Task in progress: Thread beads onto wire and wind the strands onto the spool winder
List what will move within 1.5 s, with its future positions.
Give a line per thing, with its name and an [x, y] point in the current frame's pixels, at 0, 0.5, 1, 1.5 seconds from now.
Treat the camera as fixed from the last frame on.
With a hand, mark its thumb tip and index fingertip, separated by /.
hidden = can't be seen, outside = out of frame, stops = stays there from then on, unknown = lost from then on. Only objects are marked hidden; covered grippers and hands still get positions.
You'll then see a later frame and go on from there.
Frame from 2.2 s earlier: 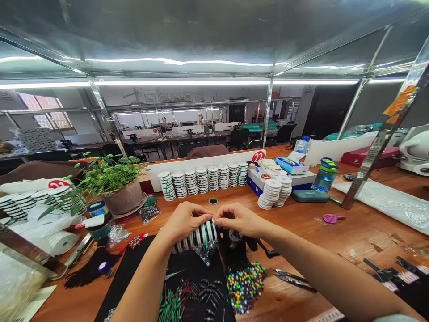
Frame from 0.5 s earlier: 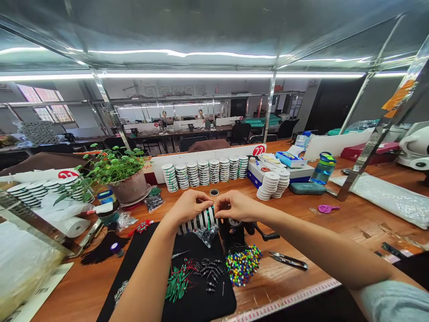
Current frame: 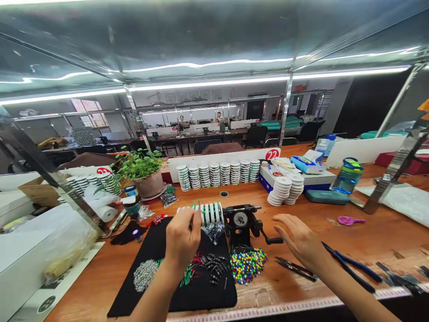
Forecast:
black winder crank handle: [271, 240] [271, 240] [258, 216] [270, 238]
wire strand with green beads: [196, 207] [198, 220] [211, 225] [210, 219]
left hand: [199, 210]/[202, 221] [207, 230]/[209, 235] [214, 233]/[215, 236] [210, 234]/[212, 235]
right hand: [276, 226]/[272, 220] [275, 242]/[268, 242] [250, 215]/[248, 219] [210, 201]/[211, 203]

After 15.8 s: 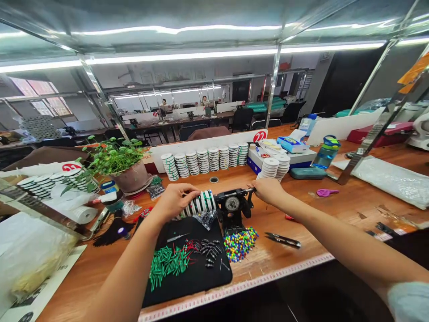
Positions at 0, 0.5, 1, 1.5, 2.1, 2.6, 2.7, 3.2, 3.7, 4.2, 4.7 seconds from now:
row of white spools: [196, 204] [187, 207] stops
small ball-head pin: hidden hidden hidden [246, 257] [237, 245] [198, 191] stops
right hand: [254, 185]/[257, 186] [232, 269]/[232, 271] [232, 269]/[230, 271] [250, 254]/[248, 256] [238, 245]/[238, 249] [196, 194]/[203, 195] stops

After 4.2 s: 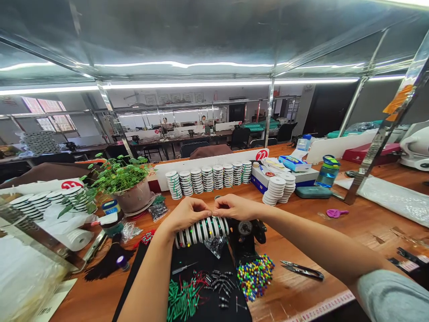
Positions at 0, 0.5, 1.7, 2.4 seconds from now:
wire strand with green beads: [212, 215] [213, 215] [216, 223] [217, 220]
small ball-head pin: [213, 214] [213, 214] [217, 231] [219, 227]
right hand: [212, 216]/[219, 217] [213, 218]/[219, 219] [214, 233]/[223, 235] [217, 230]/[223, 226]

